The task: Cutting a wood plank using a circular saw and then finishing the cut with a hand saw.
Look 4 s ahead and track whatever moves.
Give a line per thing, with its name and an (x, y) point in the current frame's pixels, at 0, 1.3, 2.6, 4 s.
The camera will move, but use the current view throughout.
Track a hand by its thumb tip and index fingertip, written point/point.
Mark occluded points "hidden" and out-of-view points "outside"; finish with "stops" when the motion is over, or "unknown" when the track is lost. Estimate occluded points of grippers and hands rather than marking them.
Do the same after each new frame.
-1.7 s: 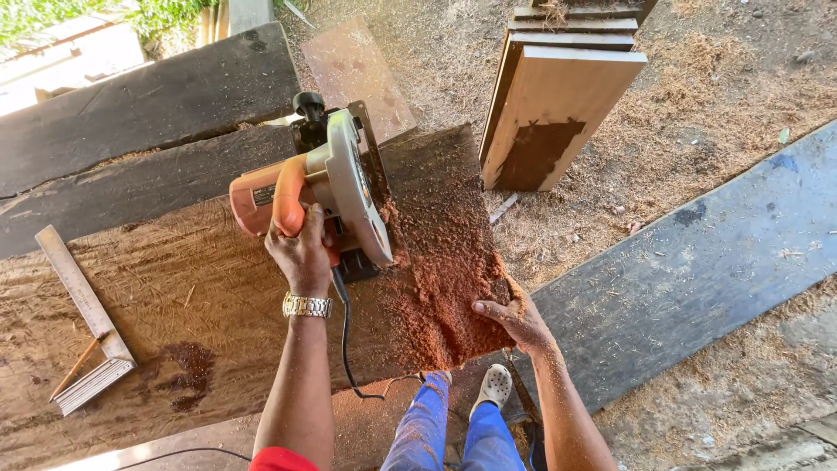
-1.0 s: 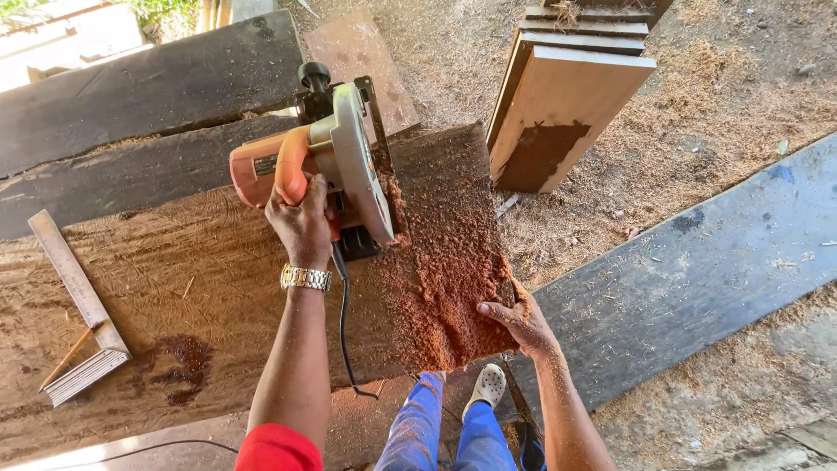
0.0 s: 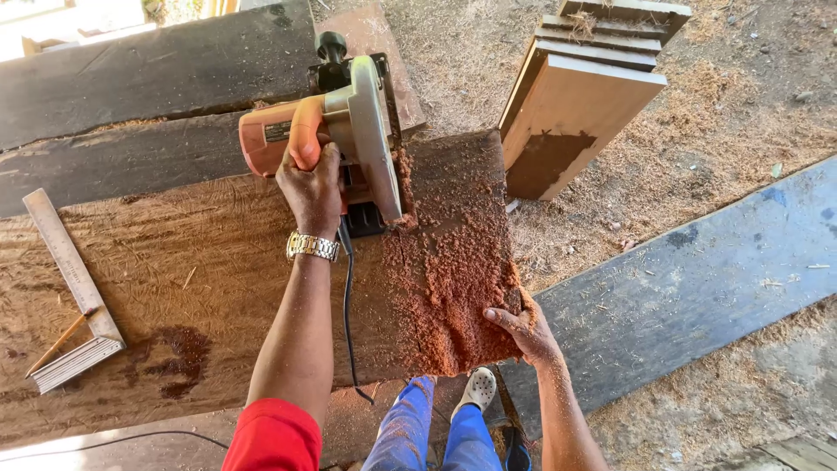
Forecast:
orange and silver circular saw: (335, 141) (313, 115) (310, 118) (213, 272)
left hand: (332, 145)/(326, 141) (331, 116)/(301, 96) (314, 134)/(299, 123) (132, 361)/(153, 352)
right hand: (490, 310)/(504, 278) (497, 283)/(499, 267) (485, 282)/(485, 273) (496, 274)/(476, 266)

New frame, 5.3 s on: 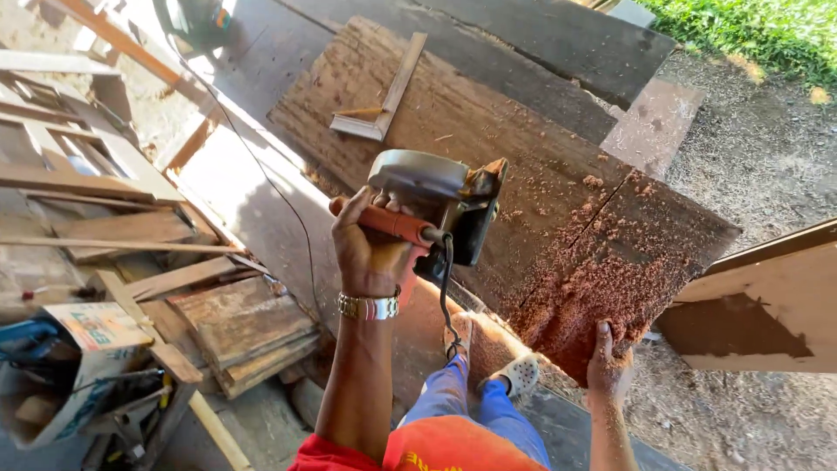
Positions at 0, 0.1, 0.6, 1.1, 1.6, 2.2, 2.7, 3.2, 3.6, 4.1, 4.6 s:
orange and silver circular saw: (425, 212) (427, 203) (436, 212) (386, 220) (348, 213) (356, 251) (387, 300) (435, 259) (495, 325) (493, 350) (497, 335)
left hand: (365, 189)/(347, 201) (365, 183)/(349, 193) (377, 185)/(358, 187) (333, 186)/(346, 182) (309, 179)/(312, 177) (326, 207)/(322, 207) (363, 259)/(372, 255) (412, 271)/(430, 250) (461, 345)/(484, 322) (467, 363)/(479, 350) (464, 359)/(473, 339)
right hand: (605, 323)/(617, 324) (599, 320)/(611, 324) (592, 321)/(597, 333) (601, 330)/(621, 340) outside outside outside (521, 367)/(529, 353) (482, 426)/(492, 406) (506, 426)/(512, 405) (570, 346)/(564, 337)

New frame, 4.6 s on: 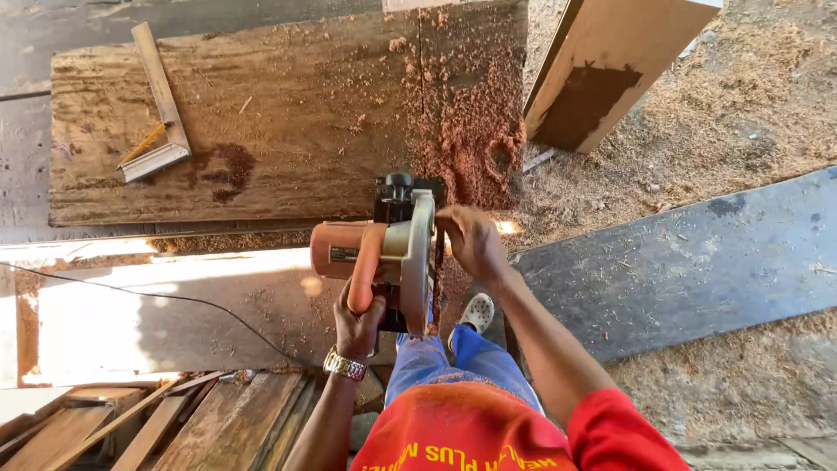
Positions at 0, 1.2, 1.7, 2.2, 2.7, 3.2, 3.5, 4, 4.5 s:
orange and silver circular saw: (390, 259) (391, 254) (387, 244) (388, 236) (387, 235) (382, 225) (381, 223) (381, 215) (383, 203)
left hand: (380, 300)/(377, 279) (388, 284)/(387, 271) (382, 280)/(377, 258) (389, 275)/(383, 273) (386, 271)/(379, 270) (384, 262)/(378, 262) (386, 260)/(379, 260) (386, 248)/(380, 252) (387, 236)/(381, 239)
right hand: (447, 220)/(438, 218) (447, 194)/(440, 203) (440, 191)/(442, 192) (441, 185)/(438, 190) (439, 182)/(439, 181) (437, 173)/(435, 173) (436, 170)/(434, 168) (434, 160)/(432, 157) (467, 202)/(471, 191)

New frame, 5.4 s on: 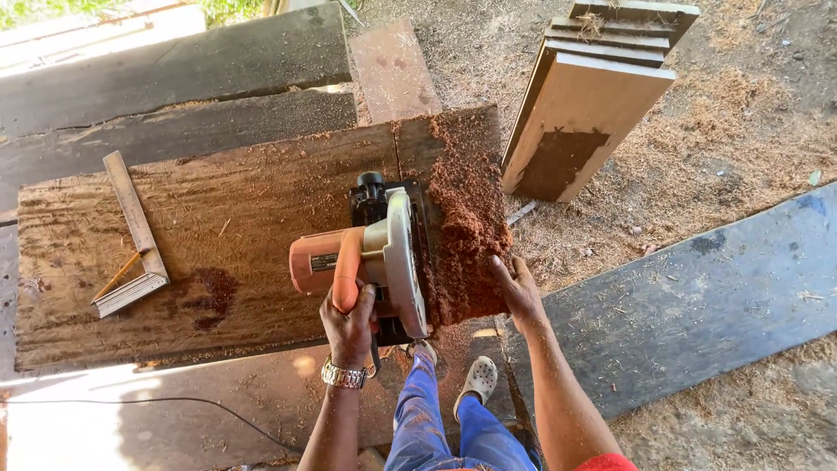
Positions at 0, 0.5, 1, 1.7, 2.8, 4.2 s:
orange and silver circular saw: (371, 259) (371, 248) (371, 225) (371, 209) (371, 181) (376, 120)
left hand: (372, 286)/(368, 293) (367, 274)/(364, 278) (364, 248)/(362, 252) (364, 231)/(363, 235) (362, 199)/(360, 203) (362, 129)/(360, 124)
right hand: (498, 258)/(512, 255) (489, 257)/(512, 257) (488, 260)/(512, 259) (496, 255)/(515, 261) (495, 262)/(509, 288) (507, 274)/(517, 289)

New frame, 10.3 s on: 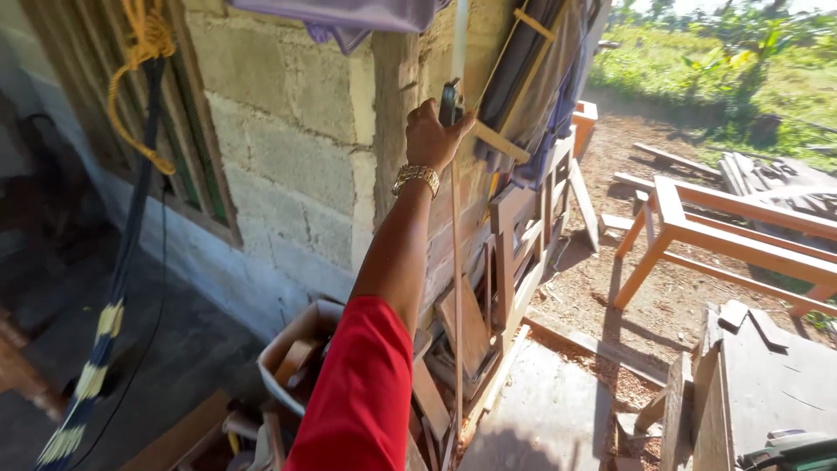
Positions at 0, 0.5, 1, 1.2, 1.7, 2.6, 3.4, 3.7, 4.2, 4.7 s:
hand saw with dark handle: (458, 63) (492, 55) (569, 188) (640, 450) hidden hidden hidden hidden hidden hidden
left hand: (471, 120)/(431, 100) (479, 102)/(477, 72) (508, 270)/(512, 259) outside outside outside outside outside outside outside

